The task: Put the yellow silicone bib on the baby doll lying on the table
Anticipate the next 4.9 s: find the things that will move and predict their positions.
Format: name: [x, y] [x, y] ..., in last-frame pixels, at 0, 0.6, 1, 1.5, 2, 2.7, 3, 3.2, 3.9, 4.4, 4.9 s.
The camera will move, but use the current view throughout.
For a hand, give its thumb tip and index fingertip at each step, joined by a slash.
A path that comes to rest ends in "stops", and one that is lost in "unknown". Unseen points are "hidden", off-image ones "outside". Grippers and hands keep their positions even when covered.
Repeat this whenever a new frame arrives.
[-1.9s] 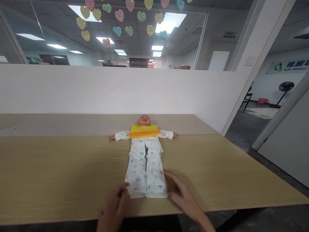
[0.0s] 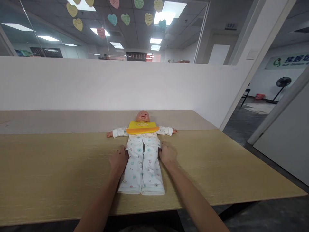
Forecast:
left hand: [126, 151]/[124, 152] [123, 154]/[121, 151] [131, 212]/[136, 199] [147, 207]/[152, 186] [146, 193]/[145, 174] [147, 188]/[146, 172] [148, 189]/[149, 172] [148, 189]/[148, 172] [132, 159]/[132, 161] [128, 121]/[128, 122] [137, 116]/[139, 119]
right hand: [161, 149]/[163, 145] [160, 149]/[162, 146] [160, 149]/[162, 146] [160, 149]/[161, 147] [160, 149]/[162, 147] [160, 149]/[162, 148] [160, 149]/[161, 147] [160, 149]/[161, 148] [164, 150]/[160, 148] [160, 122]/[159, 122] [150, 118]/[149, 120]

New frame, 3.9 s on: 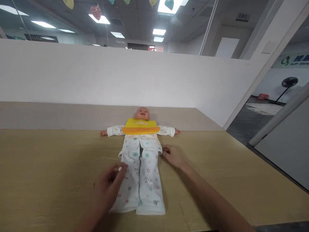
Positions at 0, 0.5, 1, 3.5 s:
yellow silicone bib with orange pocket: [141, 126] [141, 126] [141, 126] [146, 202]
baby doll in white patterned pajamas: [141, 144] [141, 144] [142, 145] [145, 216]
left hand: [126, 169]/[126, 169] [125, 118]/[125, 119] [135, 113]/[137, 116] [136, 157]/[137, 150]
right hand: [165, 153]/[161, 151] [162, 121]/[160, 121] [150, 116]/[149, 118] unknown

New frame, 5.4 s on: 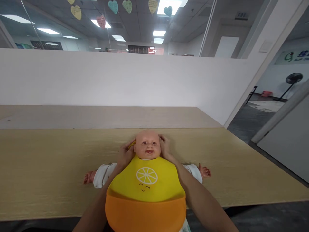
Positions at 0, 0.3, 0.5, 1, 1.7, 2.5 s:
yellow silicone bib with orange pocket: [146, 191] [144, 190] [143, 188] [143, 188] [143, 188] [190, 177]
left hand: [135, 147]/[137, 140] [133, 149]/[136, 143] [132, 149]/[135, 144] [133, 149]/[136, 145] [134, 147]/[130, 135] [115, 182]/[116, 183]

